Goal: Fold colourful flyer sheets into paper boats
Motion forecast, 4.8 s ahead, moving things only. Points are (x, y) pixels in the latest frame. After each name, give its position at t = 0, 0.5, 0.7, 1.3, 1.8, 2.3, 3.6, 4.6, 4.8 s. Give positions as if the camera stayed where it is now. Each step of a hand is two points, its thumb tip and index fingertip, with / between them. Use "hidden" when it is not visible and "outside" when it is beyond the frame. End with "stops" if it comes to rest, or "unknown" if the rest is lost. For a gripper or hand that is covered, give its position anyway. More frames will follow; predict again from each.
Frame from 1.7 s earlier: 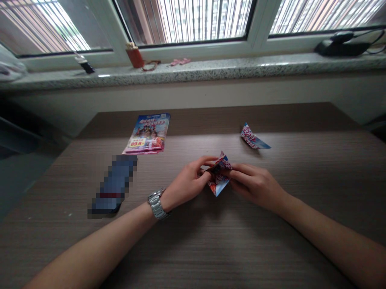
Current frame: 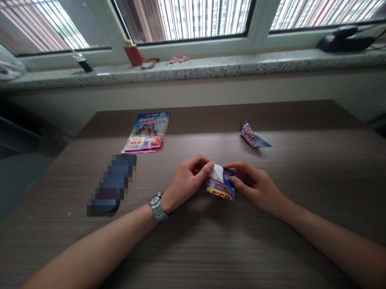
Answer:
colourful folded flyer sheet: (221, 181) (221, 181) (224, 180) (232, 179) (232, 178) (232, 179) (223, 175) stops
left hand: (213, 165)/(212, 171) (214, 166)/(210, 174) (215, 168)/(212, 174) (219, 174)/(212, 182) (216, 171)/(211, 179) (215, 173)/(211, 181) (216, 171)/(214, 161) (218, 177)/(217, 172) (218, 177)/(217, 173)
right hand: (230, 181)/(224, 171) (231, 177)/(225, 168) (231, 173)/(227, 166) (234, 167)/(228, 163) (235, 165)/(229, 161) (234, 165)/(228, 161) (232, 172)/(228, 163) (225, 179)/(223, 165) (224, 179)/(220, 166)

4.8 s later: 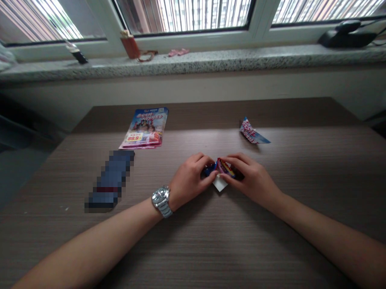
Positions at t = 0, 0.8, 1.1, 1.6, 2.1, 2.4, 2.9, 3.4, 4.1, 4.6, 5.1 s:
left hand: (217, 173)/(216, 169) (216, 172)/(219, 162) (216, 172)/(219, 162) (215, 172)/(219, 162) (215, 172)/(218, 164) (217, 175)/(219, 164) (217, 175)/(219, 169) (220, 180)/(220, 168) (213, 170)/(219, 162) (213, 168)/(219, 162) (214, 171)/(223, 160)
right hand: (223, 175)/(219, 162) (227, 174)/(218, 166) (226, 176)/(218, 168) (225, 180)/(216, 168) (226, 180)/(217, 171) (227, 179)/(219, 172) (230, 172)/(222, 164) (230, 172)/(221, 169) (230, 170)/(226, 157) (232, 169)/(227, 161) (233, 166)/(229, 166)

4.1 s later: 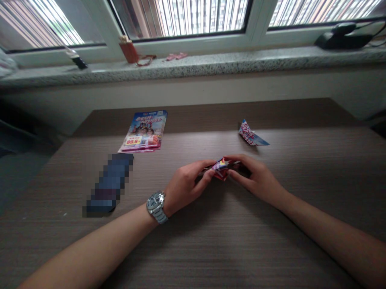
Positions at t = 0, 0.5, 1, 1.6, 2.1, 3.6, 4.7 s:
colourful folded flyer sheet: (221, 169) (218, 172) (221, 176) (218, 176) (218, 175) (218, 173) (218, 172)
left hand: (212, 174)/(218, 165) (211, 171)/(218, 165) (213, 175)/(221, 163) (211, 173)/(209, 170) (213, 175)/(208, 169) (208, 175)/(206, 174) (216, 183)/(219, 168)
right hand: (229, 173)/(225, 159) (231, 172)/(226, 164) (232, 169)/(228, 169) (230, 170)/(226, 161) (225, 178)/(220, 163) (226, 179)/(219, 172) (231, 176)/(220, 173)

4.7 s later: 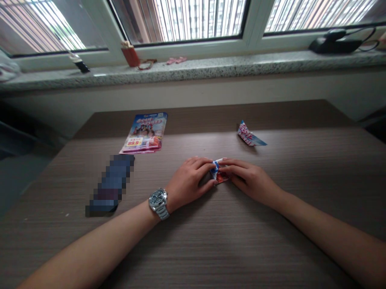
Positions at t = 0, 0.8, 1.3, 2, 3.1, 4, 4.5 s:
right hand: (230, 175)/(219, 172) (226, 179)/(216, 173) (222, 177)/(222, 176) (222, 177)/(222, 176) (222, 181)/(220, 180) (230, 192)/(217, 181) (231, 193)/(218, 182)

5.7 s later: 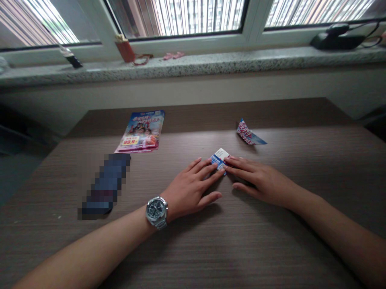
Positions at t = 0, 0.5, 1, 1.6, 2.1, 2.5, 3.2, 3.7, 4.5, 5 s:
left hand: (221, 196)/(226, 171) (220, 200)/(227, 175) (219, 196)/(225, 180) (214, 188)/(218, 172) (214, 190)/(217, 172) (219, 198)/(222, 172) (226, 206)/(226, 176) (227, 207)/(226, 179) (228, 205)/(226, 181) (226, 203)/(229, 177)
right hand: (236, 185)/(223, 169) (236, 187)/(223, 170) (233, 179)/(223, 159) (235, 189)/(220, 172) (238, 197)/(221, 177) (230, 181)/(221, 158) (224, 178)/(216, 157) (223, 178)/(217, 156) (222, 177)/(217, 154) (230, 170)/(223, 151)

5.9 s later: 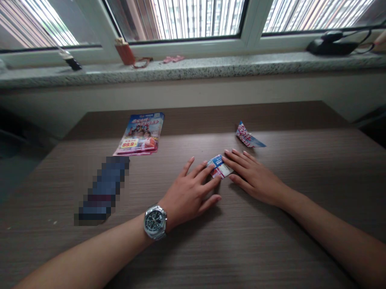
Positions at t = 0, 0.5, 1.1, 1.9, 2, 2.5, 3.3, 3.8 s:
left hand: (220, 198)/(223, 178) (220, 198)/(222, 175) (220, 197)/(223, 175) (218, 194)/(223, 175) (218, 193)/(223, 175) (217, 192)/(222, 171) (219, 193)/(222, 173) (215, 191)/(219, 176)
right hand: (231, 177)/(222, 159) (230, 178)/(221, 159) (230, 176)/(221, 161) (234, 173)/(223, 160) (234, 174)/(223, 161) (232, 180)/(220, 170) (232, 181)/(221, 172) (232, 183)/(222, 176)

